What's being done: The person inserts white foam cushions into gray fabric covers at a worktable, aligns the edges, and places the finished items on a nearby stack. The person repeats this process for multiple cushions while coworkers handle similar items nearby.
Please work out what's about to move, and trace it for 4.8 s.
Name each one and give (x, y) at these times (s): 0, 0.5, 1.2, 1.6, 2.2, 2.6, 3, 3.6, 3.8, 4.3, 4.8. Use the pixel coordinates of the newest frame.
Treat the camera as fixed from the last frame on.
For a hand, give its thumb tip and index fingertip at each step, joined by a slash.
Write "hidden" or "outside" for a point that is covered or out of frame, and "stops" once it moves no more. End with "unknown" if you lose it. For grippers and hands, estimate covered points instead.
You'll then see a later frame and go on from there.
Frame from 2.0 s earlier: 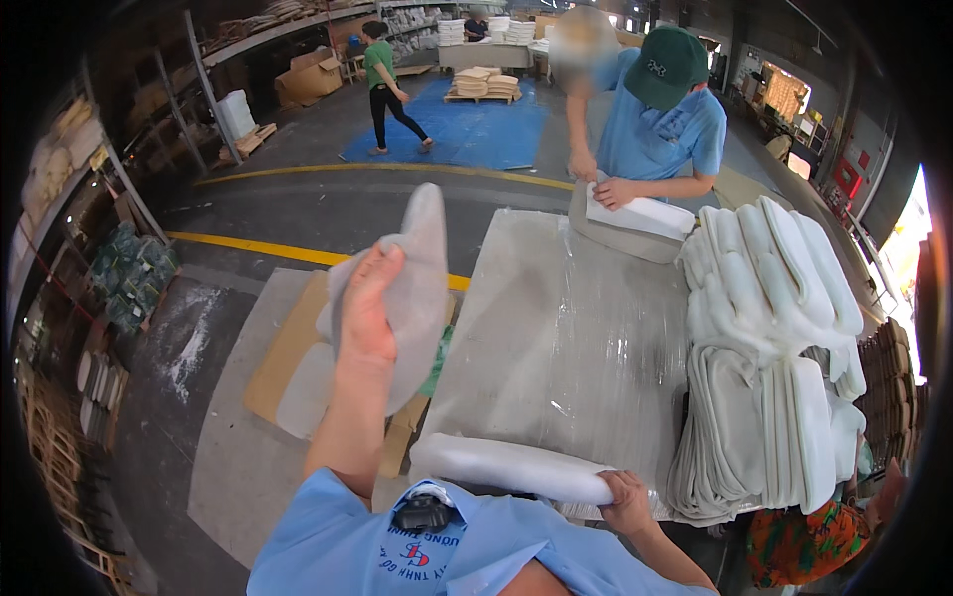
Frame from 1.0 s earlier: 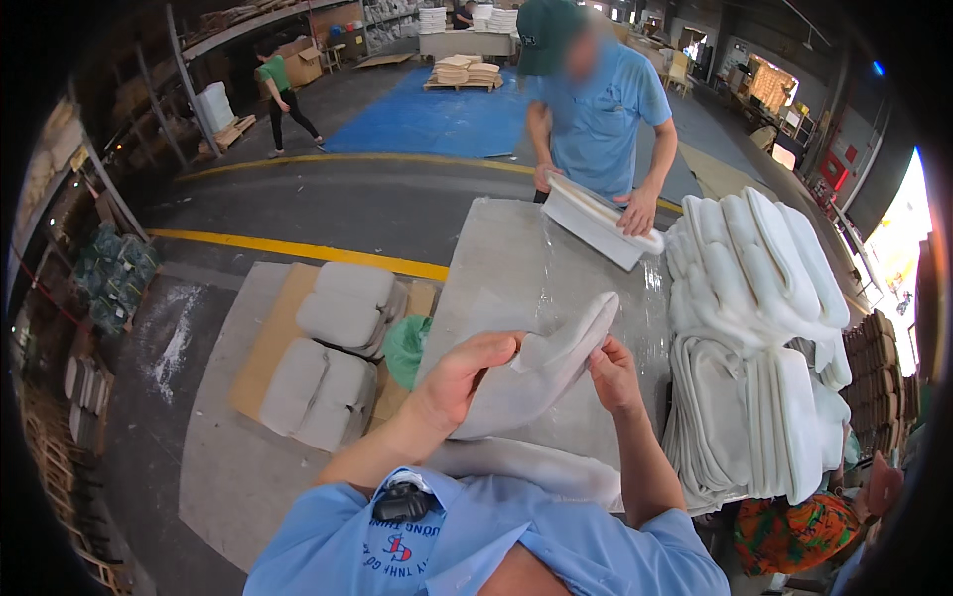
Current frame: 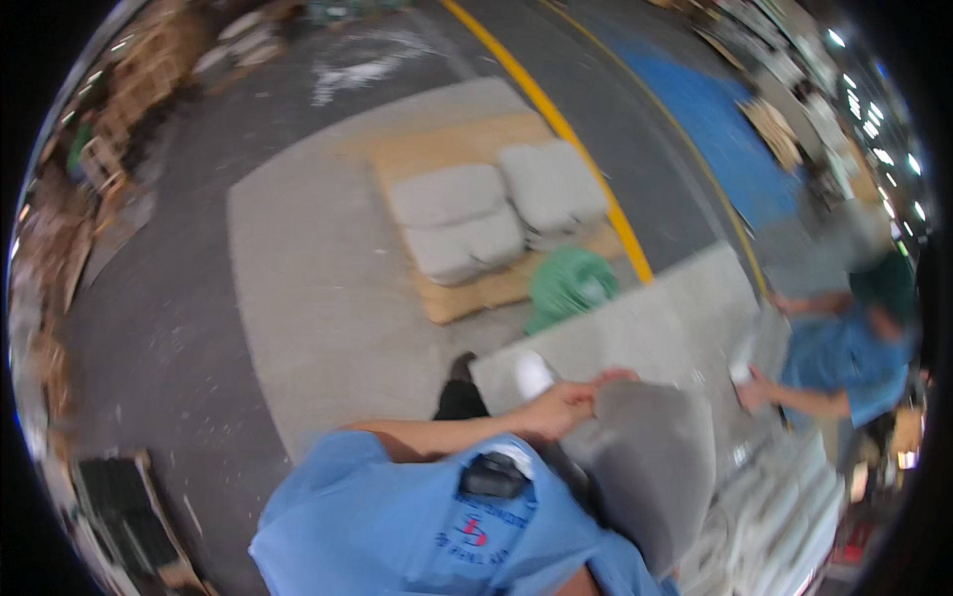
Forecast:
gray fabric cushion cover: (652, 462) (644, 434) (642, 460) (605, 436) (582, 425) (592, 423) (602, 436) (623, 430) (621, 440) (618, 431) (562, 429)
left hand: (599, 409)/(612, 409) (605, 374)/(592, 393) (567, 413)/(574, 414) (533, 374)/(538, 386) (520, 359)/(520, 353) (513, 387)/(535, 368) (520, 360)/(535, 355) (535, 372)/(558, 358) (530, 376)/(550, 371) (535, 368)/(542, 367) (515, 297)/(513, 295)
right hand: (637, 373)/(618, 381) (618, 360)/(601, 369) (629, 377)/(612, 383) (627, 371)/(609, 377) (605, 348)/(588, 354) (677, 453)/(652, 451) (642, 560)/(665, 507) (692, 507)/(694, 504) (679, 510)/(683, 507) (669, 530)/(674, 523) (620, 542)/(629, 533)

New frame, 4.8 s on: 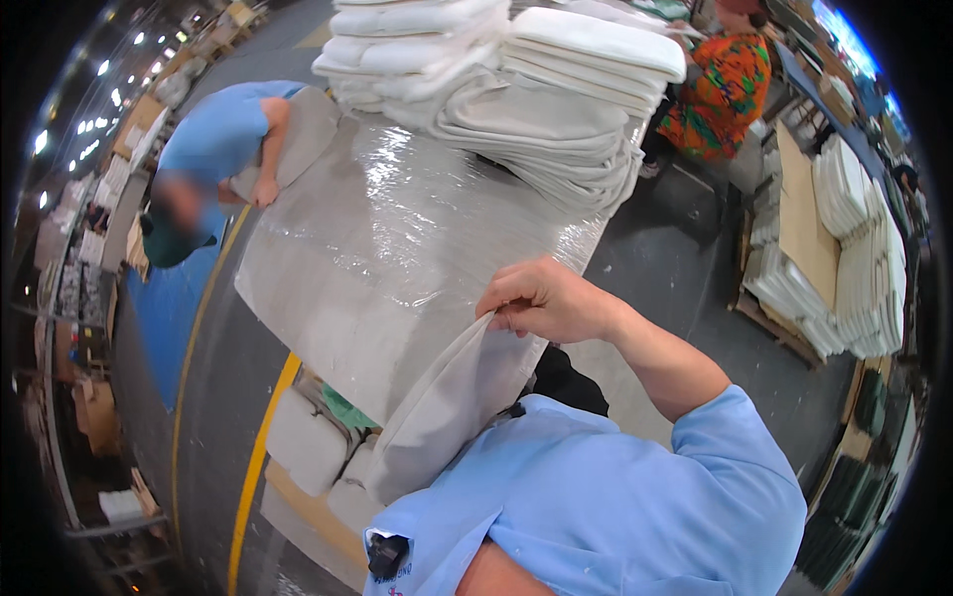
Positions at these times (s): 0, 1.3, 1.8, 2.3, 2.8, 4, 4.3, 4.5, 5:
gray fabric cushion cover: (451, 402) (502, 387) (507, 400) (468, 394) (462, 392) (459, 383) (457, 383) (459, 380) (472, 356)
left hand: (393, 475)/(395, 472) (493, 419)/(498, 409) (516, 391)/(516, 384) (523, 337)/(535, 329) (528, 344)/(515, 343) (536, 330)/(524, 330) (538, 343)/(521, 344) (536, 338)/(522, 332) (534, 304)/(527, 299)
right hand: (495, 326)/(481, 316) (526, 339)/(479, 352) (531, 361)/(501, 362) (536, 326)/(530, 332) (537, 322)/(531, 322) (529, 347)/(520, 353) (529, 350)/(529, 354) (531, 352)/(532, 354) (536, 312)/(540, 315)

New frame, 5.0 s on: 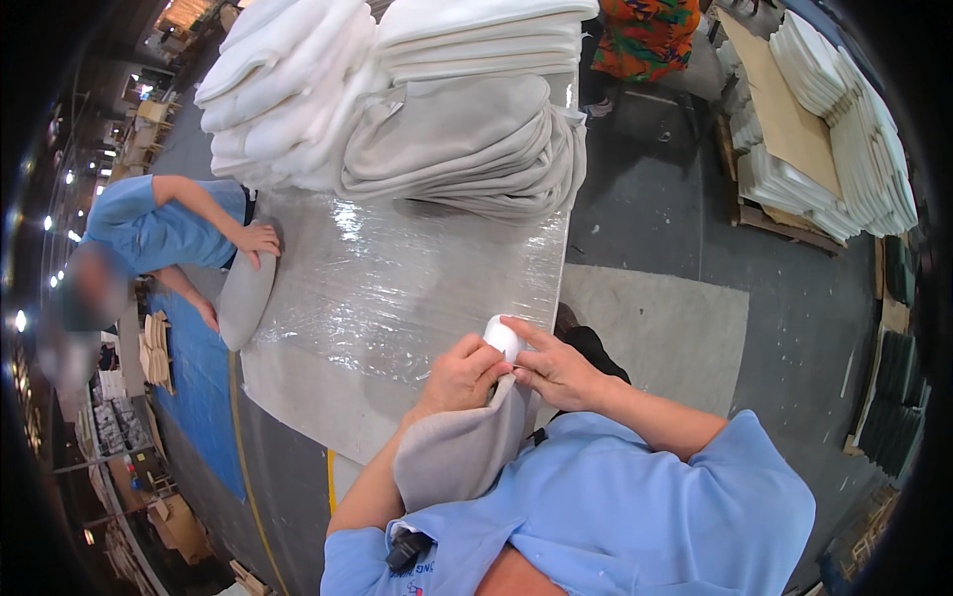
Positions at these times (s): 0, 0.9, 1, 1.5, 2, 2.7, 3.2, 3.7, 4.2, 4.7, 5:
gray fabric cushion cover: (462, 444) (468, 395) (479, 395) (518, 389) (513, 389) (523, 385) (553, 393) (539, 404) (538, 408) (520, 414) (519, 415)
left hand: (507, 369)/(499, 365) (511, 319)/(507, 330) (514, 324)/(510, 333) (555, 318)/(547, 322) (564, 323)/(557, 322) (569, 324)/(561, 324) (575, 322)/(571, 322) (540, 334)/(535, 336) (496, 367)/(493, 377) (469, 424)/(466, 433) (462, 448)/(463, 453)
right hand: (513, 375)/(520, 371) (516, 318)/(517, 336) (516, 324)/(517, 339) (559, 317)/(557, 339) (573, 308)/(560, 323) (580, 299)/(555, 313) (565, 324)/(571, 325) (580, 295)/(561, 313) (571, 299)/(542, 325) (567, 300)/(546, 317) (558, 328)/(535, 297)

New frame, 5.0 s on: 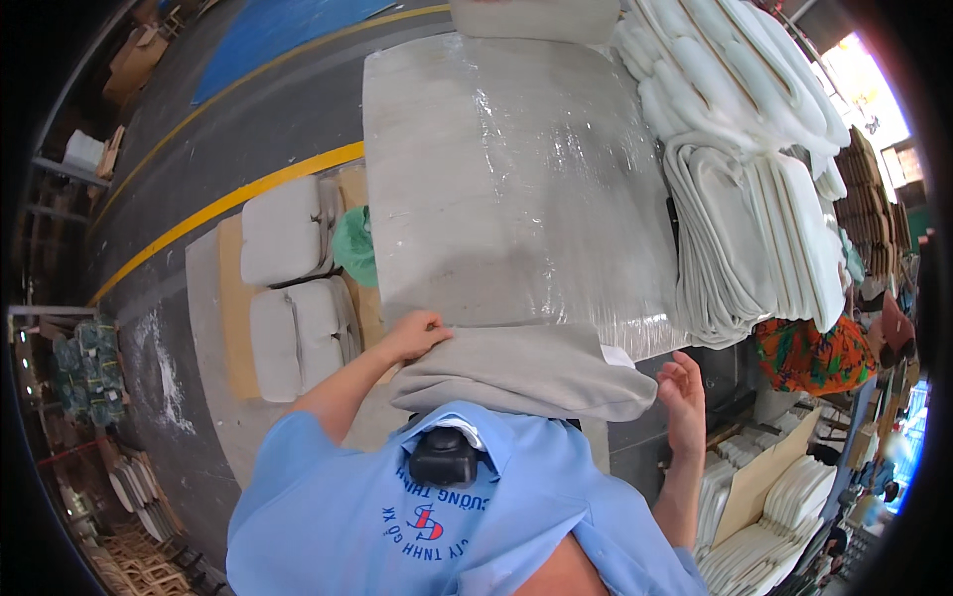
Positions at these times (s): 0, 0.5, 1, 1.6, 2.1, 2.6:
gray fabric cushion cover: (521, 372) (499, 334) (592, 239) (500, 373) (508, 374) (524, 393)
white foam cushion: hidden hidden (527, 137) (543, 311) (564, 313) (566, 326)
left hand: (457, 331)/(443, 331) (389, 292)/(392, 299) (518, 216)/(512, 203) (493, 335)/(480, 343) (544, 327)/(540, 333) (536, 344)/(540, 340)
right hand: (653, 386)/(664, 356) (579, 363)/(585, 329) (593, 300)/(614, 268) (509, 433)/(508, 433) (588, 317)/(585, 308) (587, 359)/(585, 355)

